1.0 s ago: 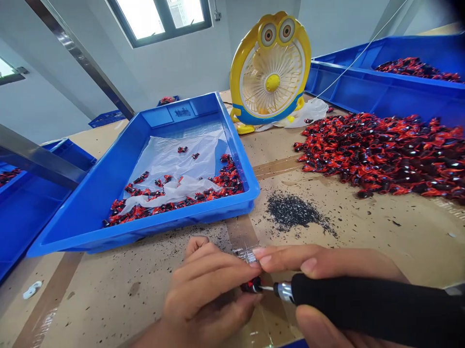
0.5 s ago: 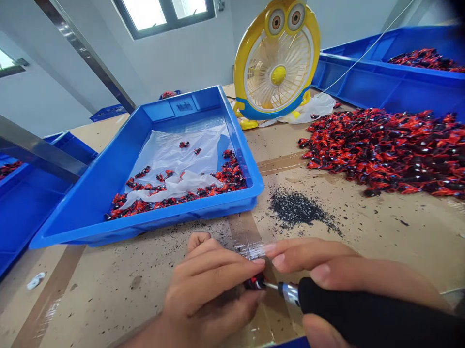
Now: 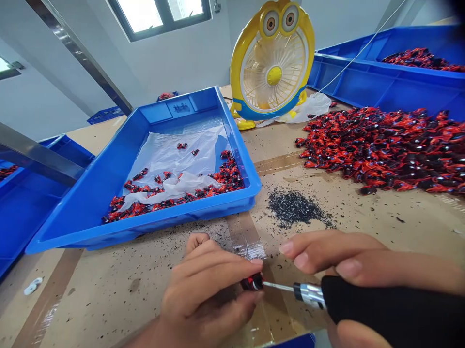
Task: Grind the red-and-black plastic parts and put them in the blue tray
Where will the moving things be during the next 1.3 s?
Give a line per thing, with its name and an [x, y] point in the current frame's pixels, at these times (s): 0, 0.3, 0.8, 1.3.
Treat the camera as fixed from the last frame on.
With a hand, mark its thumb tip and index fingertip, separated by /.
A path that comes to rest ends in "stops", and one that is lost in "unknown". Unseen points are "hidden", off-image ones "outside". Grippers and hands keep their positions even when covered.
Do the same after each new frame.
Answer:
black rotary grinder handpiece: [383, 309] [397, 305] [396, 271] [392, 263]
red-and-black plastic part: [253, 281] [254, 281] [243, 273] [249, 267]
left hand: [265, 282]/[266, 270] [261, 283]/[261, 268] [249, 262]/[244, 267] [245, 260]/[249, 264]

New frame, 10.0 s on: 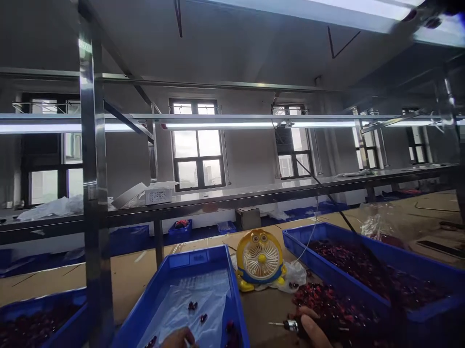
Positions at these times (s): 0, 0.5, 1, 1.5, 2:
red-and-black plastic part: hidden hidden hidden [216, 346] outside

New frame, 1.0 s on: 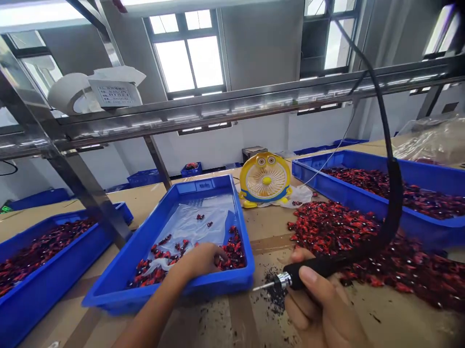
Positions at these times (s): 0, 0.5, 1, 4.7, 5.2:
black rotary grinder handpiece: [318, 269] [317, 263] [309, 284] hidden hidden
red-and-black plastic part: hidden [211, 243] [223, 283] [233, 327] [236, 330]
left hand: [226, 271]/[225, 265] [215, 231]/[219, 233] [232, 289]/[229, 276] [244, 338]/[248, 316] [243, 334]/[245, 321]
right hand: [301, 266]/[292, 264] [302, 258]/[294, 251] [296, 278]/[293, 278] unknown

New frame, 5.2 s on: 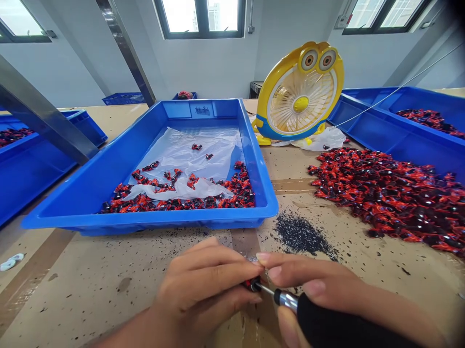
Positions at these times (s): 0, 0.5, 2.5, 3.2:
black rotary grinder handpiece: hidden [343, 322] hidden [394, 267]
red-and-black plastic part: [252, 284] [253, 279] [241, 272] [233, 254]
left hand: [264, 292]/[268, 275] [266, 288]/[266, 272] [256, 283]/[255, 265] [244, 264]/[251, 240]

